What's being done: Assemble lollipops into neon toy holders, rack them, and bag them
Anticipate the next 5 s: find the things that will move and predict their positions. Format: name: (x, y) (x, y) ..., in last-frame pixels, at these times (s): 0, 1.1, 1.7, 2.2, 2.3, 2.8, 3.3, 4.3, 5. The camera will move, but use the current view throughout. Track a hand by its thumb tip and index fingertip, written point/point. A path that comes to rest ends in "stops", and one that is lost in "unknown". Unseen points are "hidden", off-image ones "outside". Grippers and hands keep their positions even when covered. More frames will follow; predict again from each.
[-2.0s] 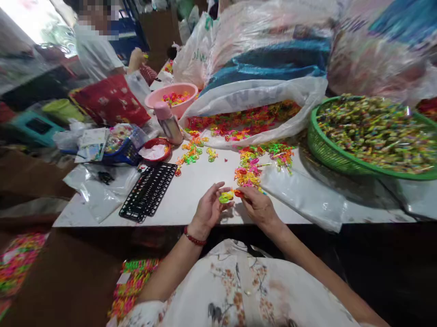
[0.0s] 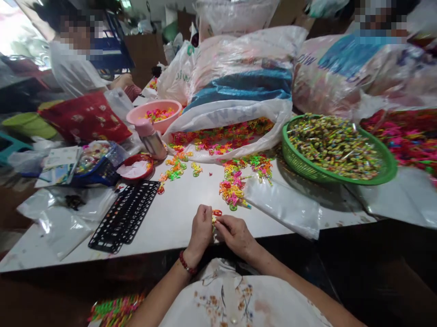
black plastic slotted rack: (130, 213) (128, 203) (123, 209) (195, 217) (190, 217) (185, 208) stops
yellow toy holder with red wheel and lollipop: (216, 219) (213, 216) (219, 207) (229, 208) (224, 208) (175, 215) (174, 223) (164, 224) (161, 226)
pink toy holder with green lollipop: hidden hidden hidden hidden hidden hidden hidden (232, 199) (173, 208)
left hand: (212, 206)/(213, 214) (139, 216)/(114, 209) (112, 216)/(112, 213) (180, 214)/(179, 210) (183, 234)/(182, 226) (185, 246)/(185, 234) (184, 247)/(185, 238) (182, 243)/(183, 229) (154, 229)/(160, 210)
right hand: (217, 223)/(213, 227) (217, 223)/(213, 217) (214, 216)/(214, 219) (220, 216)/(220, 213) (214, 218)/(215, 213) (169, 225)/(171, 225) (174, 228)/(170, 231) (239, 200)/(236, 199) (167, 217)/(170, 218)

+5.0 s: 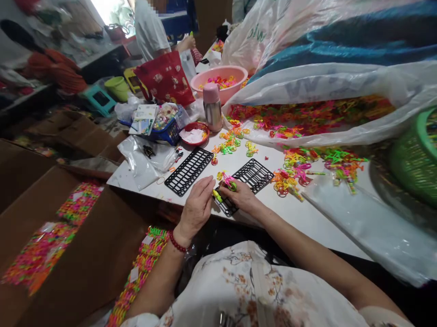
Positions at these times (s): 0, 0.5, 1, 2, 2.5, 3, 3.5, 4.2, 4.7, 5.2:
pink toy holder with green lollipop: (227, 182) (222, 185) (223, 193) (225, 194) (225, 194) (225, 194) hidden hidden hidden hidden
yellow and red toy holder with lollipop: hidden hidden (292, 184) (288, 187) (282, 175) (245, 176) (226, 185) (226, 196) (228, 191) (228, 191)
orange toy holder with yellow lollipop: hidden hidden hidden hidden hidden (282, 182) (282, 182) (282, 182) (280, 184) (246, 176)
left hand: (210, 195)/(219, 179) (211, 193)/(217, 182) (220, 199)/(227, 181) (224, 197)/(231, 184) (222, 198)/(229, 184) (218, 197)/(226, 185) (219, 197)/(224, 189) (224, 204)/(231, 186) (229, 193)/(231, 178) (222, 192)/(228, 186)
right hand: (220, 188)/(221, 190) (218, 192)/(220, 196) (220, 197)/(217, 197) (294, 196)/(289, 192) (275, 185)/(270, 183) (234, 186)/(235, 186) (222, 192)/(223, 193) (221, 194)/(219, 194) (288, 187)/(286, 191) (238, 181)/(238, 182)

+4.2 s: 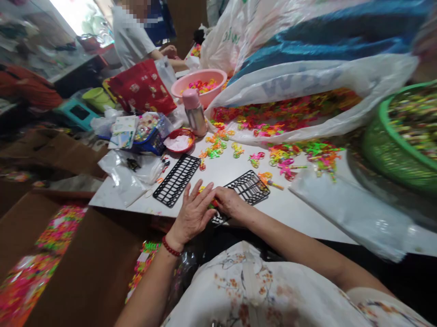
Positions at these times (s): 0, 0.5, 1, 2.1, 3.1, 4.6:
orange toy holder with yellow lollipop: (267, 180) (267, 182) (232, 179) (217, 196) stops
magenta toy holder with lollipop: (287, 169) (287, 169) (287, 169) (287, 169) (220, 181) (219, 187)
left hand: (213, 210)/(217, 192) (218, 198)/(217, 183) (210, 199)/(215, 191) (217, 199)/(217, 181) (214, 197)/(220, 185) (215, 199)/(219, 178)
right hand: (211, 199)/(209, 200) (275, 184)/(274, 188) (225, 185)/(226, 185) (222, 192)/(217, 189) (217, 187)/(218, 189) (217, 187)/(214, 190)

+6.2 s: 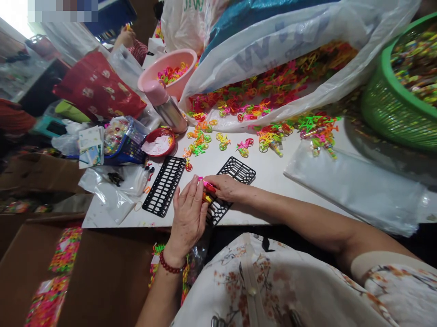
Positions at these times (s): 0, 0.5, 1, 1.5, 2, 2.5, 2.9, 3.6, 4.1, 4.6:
lime-yellow toy holder with lollipop: (269, 141) (269, 141) (269, 141) (269, 145) (219, 176) (214, 190) (212, 192) (212, 192) hidden hidden
green toy holder with red wheel and lollipop: hidden hidden hidden hidden hidden hidden hidden (239, 167) (210, 184) (215, 192)
left hand: (204, 203)/(204, 181) (206, 203)/(205, 181) (208, 201)/(208, 182) (207, 194)/(208, 184) (202, 195)/(201, 176) (208, 196)/(211, 178) (211, 196)/(213, 180) (212, 196)/(207, 175) (213, 198)/(208, 174) (217, 199)/(218, 178)
right hand: (209, 190)/(203, 190) (213, 192)/(203, 189) (218, 182)/(215, 179) (280, 148)/(276, 148) (213, 184)/(213, 182) (217, 191)/(209, 190) (227, 174)/(224, 174) (244, 171)/(241, 171) (218, 187)/(215, 189) (222, 190)/(215, 187)

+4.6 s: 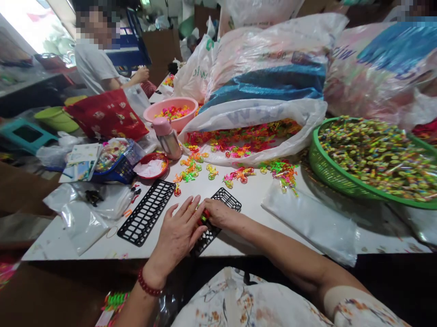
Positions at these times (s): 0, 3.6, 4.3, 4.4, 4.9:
green toy holder with red wheel and lollipop: (204, 216) (197, 243) hidden hidden hidden
orange-red toy holder with lollipop: hidden (244, 209) (211, 197) (209, 199) (211, 211)
left hand: (204, 224)/(207, 204) (163, 229)/(153, 204) (198, 216)/(206, 198) (198, 217)/(205, 198) (210, 216)/(215, 198)
right hand: (207, 217)/(201, 213) (231, 210)/(230, 209) (207, 203)/(208, 204) (207, 205)/(207, 207) (210, 212)/(206, 209)

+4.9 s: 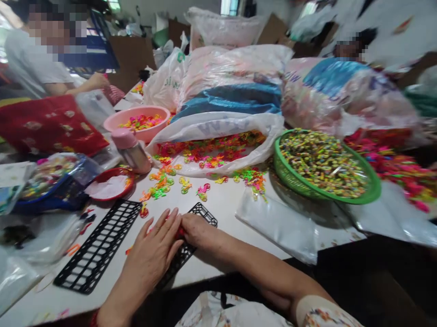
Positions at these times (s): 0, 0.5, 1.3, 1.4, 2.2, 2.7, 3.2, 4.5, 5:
pink and yellow toy holder with lollipop: (258, 188) (260, 189) (186, 220) (183, 225) (186, 232) (186, 232) hidden hidden hidden
orange and green toy holder with lollipop: hidden hidden hidden hidden (257, 176) (260, 178) (195, 212) (188, 229) (188, 229)
neon green toy holder with lollipop: hidden hidden hidden hidden hidden hidden (248, 182) (251, 179) (225, 188)
left hand: (179, 239)/(184, 217) (180, 239)/(182, 222) (172, 238)/(180, 213) (172, 238)/(179, 213) (184, 244)/(185, 217) (185, 243)/(187, 221) (180, 241)/(184, 218) (190, 242)/(192, 215) (187, 239)/(188, 211)
right hand: (182, 232)/(177, 229) (267, 196)/(265, 200) (185, 224)/(185, 227) (184, 226)/(181, 229) (247, 184)/(245, 184) (257, 183)/(260, 180) (189, 221)/(191, 221) (263, 184)/(258, 183) (230, 196)/(228, 195)

